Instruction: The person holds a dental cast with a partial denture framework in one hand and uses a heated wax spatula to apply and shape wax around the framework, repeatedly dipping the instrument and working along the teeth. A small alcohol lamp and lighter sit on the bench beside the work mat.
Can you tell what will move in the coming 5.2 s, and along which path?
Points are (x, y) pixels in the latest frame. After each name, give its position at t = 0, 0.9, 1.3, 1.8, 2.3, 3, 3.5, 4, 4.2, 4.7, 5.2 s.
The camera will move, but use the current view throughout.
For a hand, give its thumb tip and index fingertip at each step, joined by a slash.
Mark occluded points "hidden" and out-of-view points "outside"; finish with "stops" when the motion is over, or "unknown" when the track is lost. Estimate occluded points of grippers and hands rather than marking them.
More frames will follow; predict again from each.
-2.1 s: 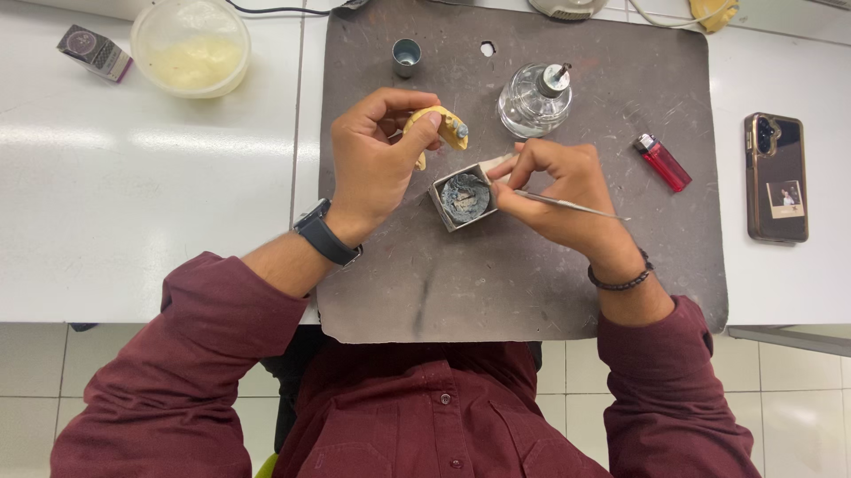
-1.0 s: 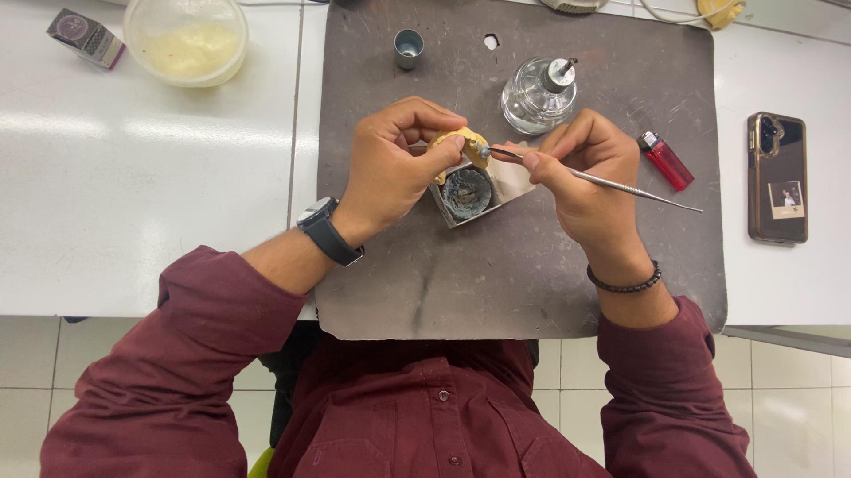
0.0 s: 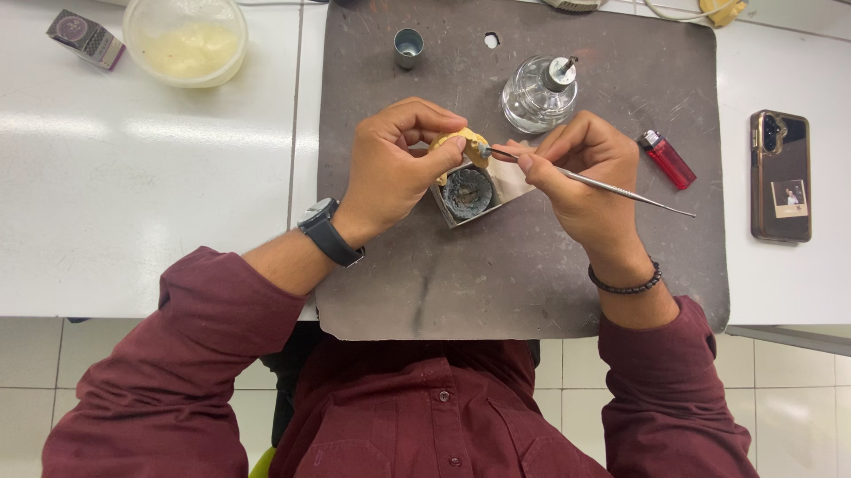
yellow dental cast: (464, 143) (460, 135) (458, 133) (455, 134) (455, 134) (454, 134) (455, 134) (448, 124) (449, 125) (450, 127) (459, 136)
metal wax spatula: (590, 182) (635, 136) (633, 137) (637, 130) (622, 132) (614, 127) (614, 129) (552, 204) (541, 209) (544, 208) (585, 176)
left hand: (460, 140)/(463, 126) (452, 128)/(456, 116) (451, 131)/(453, 118) (449, 128)/(451, 118) (447, 127)/(450, 117) (444, 126)/(448, 114) (446, 126)/(449, 116) (439, 116)/(439, 104) (440, 117)/(442, 106) (441, 119)/(442, 108) (454, 133)/(455, 118)
right hand: (526, 151)/(548, 159) (604, 94)/(615, 98) (607, 93)/(621, 104) (615, 89)/(635, 98) (599, 94)/(617, 97) (587, 89)/(605, 95) (585, 89)/(604, 93) (506, 199)/(521, 198) (500, 197)/(514, 197) (500, 198)/(516, 194) (533, 155)/(556, 157)

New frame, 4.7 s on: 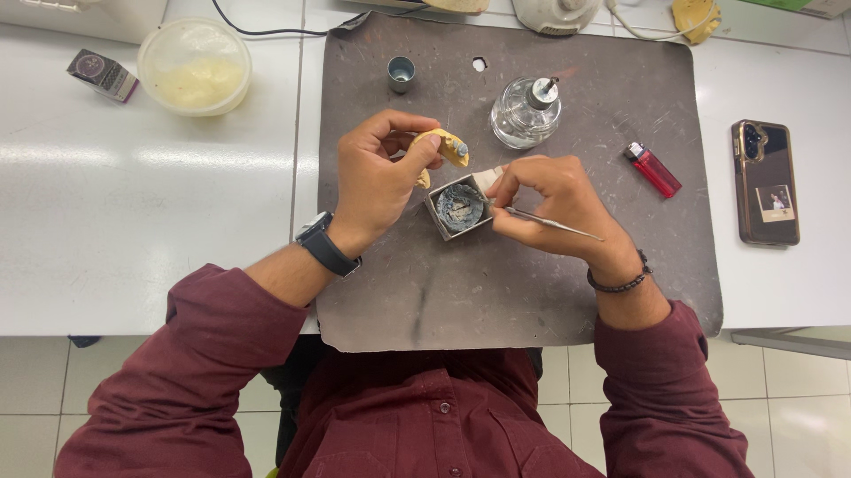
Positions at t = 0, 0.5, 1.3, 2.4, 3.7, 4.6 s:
yellow dental cast: (444, 145) (453, 153) stops
metal wax spatula: (537, 219) (575, 188) (575, 185) (573, 184) (576, 182) (620, 173)
left hand: (435, 138)/(436, 127) (448, 150)/(448, 136) (453, 154)/(453, 140) stops
right hand: (494, 211)/(510, 207) (524, 169)/(546, 170) (527, 161)/(544, 167) (523, 163)/(542, 170) (528, 157)/(545, 165) (587, 127)/(595, 137)

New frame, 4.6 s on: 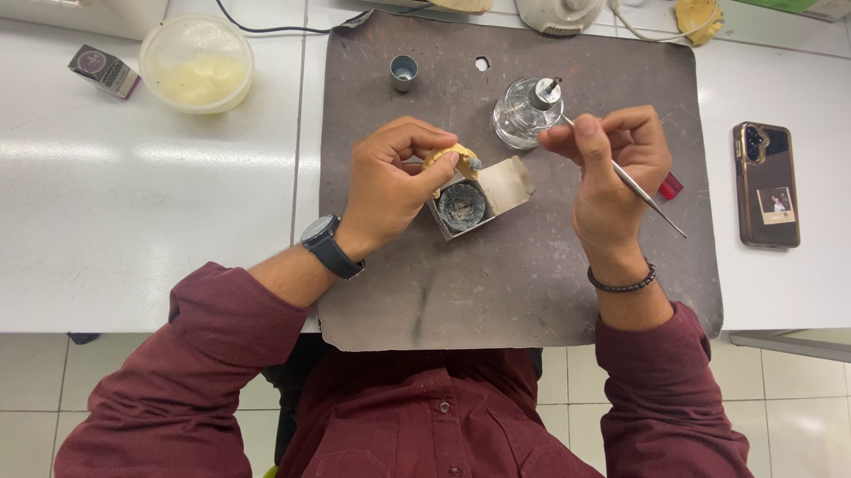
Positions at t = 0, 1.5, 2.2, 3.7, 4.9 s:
yellow dental cast: (457, 157) (446, 148) (446, 138) (443, 147) (445, 139)
metal wax spatula: (622, 174) (649, 171) (612, 164) (643, 111) (568, 187)
left hand: (453, 156)/(455, 143) (439, 141)/(442, 127) (436, 129)/(439, 117) (434, 135)/(436, 123) (432, 126)/(433, 116)
right hand: (589, 128)/(597, 138) (652, 115)/(641, 130) (597, 105)/(595, 123) (605, 71)/(614, 72) (519, 193)/(530, 188)

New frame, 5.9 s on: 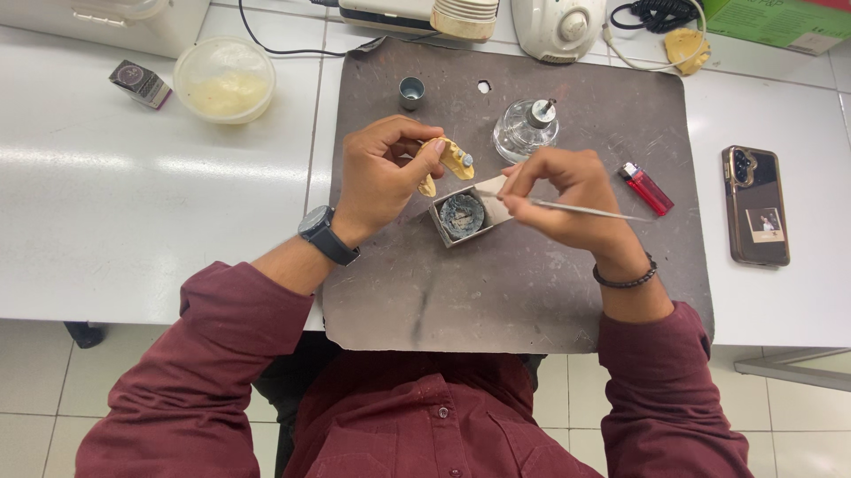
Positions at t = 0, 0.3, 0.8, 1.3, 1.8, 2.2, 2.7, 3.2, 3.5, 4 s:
metal wax spatula: (561, 207) (584, 178) (575, 186) (572, 191) (568, 192) (568, 192) (570, 192) (563, 193) (599, 184) (561, 191)
left hand: (441, 144)/(442, 136) (448, 154)/(450, 143) (454, 164)/(456, 152) (457, 167)/(458, 155) (457, 168)/(459, 155) (457, 169)/(459, 156) (458, 168)/(459, 156) (456, 170)/(458, 156) (451, 162)/(453, 148) (444, 149)/(448, 139)
right hand: (507, 197)/(523, 200) (529, 158)/(542, 158) (515, 164)/(536, 170) (512, 166)/(530, 172) (506, 166)/(526, 173) (508, 165)/(527, 173) (509, 166)/(528, 172) (505, 167)/(521, 175) (539, 152)/(560, 161) (502, 165)/(513, 154)

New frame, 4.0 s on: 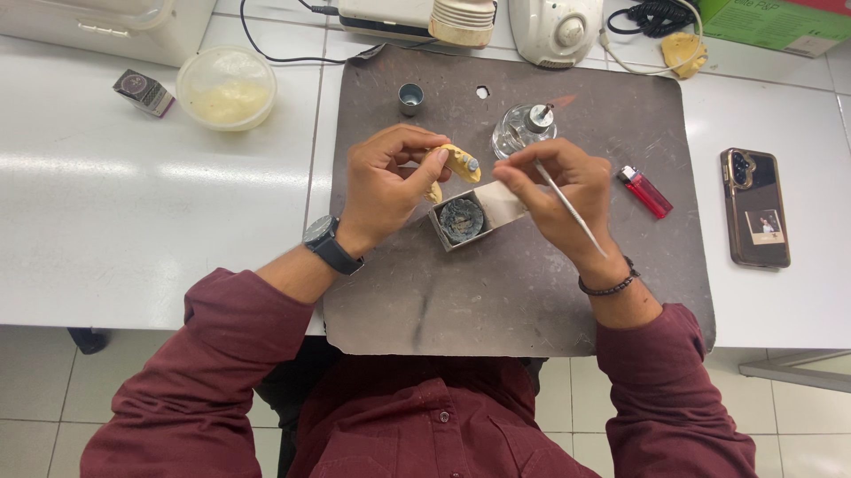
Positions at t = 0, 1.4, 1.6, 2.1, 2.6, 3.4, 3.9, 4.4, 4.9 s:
yellow dental cast: (455, 161) (447, 143) (447, 144) (448, 149) (449, 149) (441, 139) (443, 143) (458, 159) (461, 162)
metal wax spatula: (560, 195) (620, 156) (599, 161) (593, 161) (592, 161) (532, 229) (545, 224) (572, 188) (571, 194)
left hand: (443, 154)/(447, 144) (430, 132)/(438, 122) (431, 133)/(440, 123) (435, 140)/(441, 127) (435, 139)/(444, 125) (423, 126)/(433, 117) (424, 130)/(435, 120) (443, 148)/(452, 140) (446, 153)/(454, 146)
right hand: (501, 169)/(512, 159) (592, 123)/(606, 130) (571, 131)/(585, 132) (566, 130)/(579, 130) (564, 130)/(577, 130) (490, 223)/(507, 221) (494, 216)/(513, 216) (523, 168)/(542, 171) (520, 174)/(541, 177)

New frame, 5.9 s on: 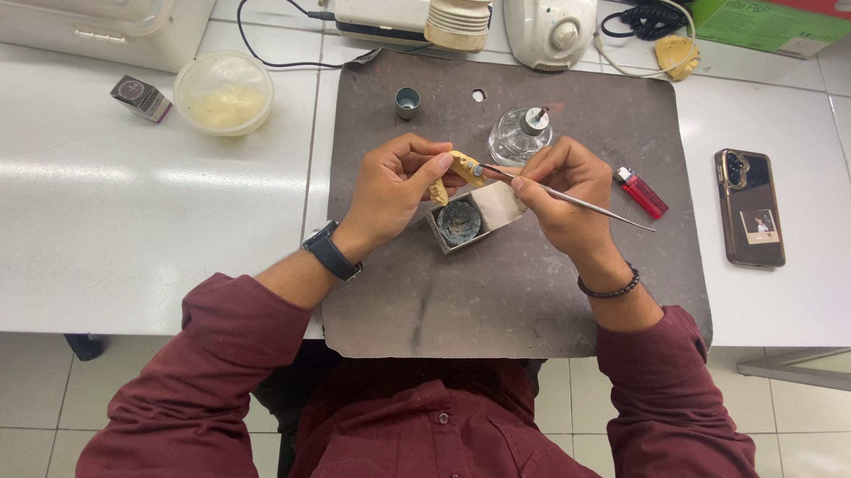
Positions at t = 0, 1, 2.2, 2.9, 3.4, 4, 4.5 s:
yellow dental cast: (457, 166) (458, 165) (453, 161) (450, 160) (451, 159) (447, 163) (416, 201)
metal wax spatula: (566, 198) (569, 200) (638, 175) (628, 156) (599, 157) (588, 163) (587, 164)
left hand: (444, 158)/(453, 152) (444, 157)/(452, 150) (436, 149)/(445, 143) (434, 148)/(443, 140) (436, 149)/(443, 141) (429, 149)/(441, 142) (403, 169)/(430, 181)
right hand: (517, 177)/(537, 180) (516, 173)/(534, 177) (636, 139)/(629, 141) (591, 127)/(579, 113) (573, 131)/(583, 133) (571, 140)/(575, 137) (569, 139)/(572, 138)

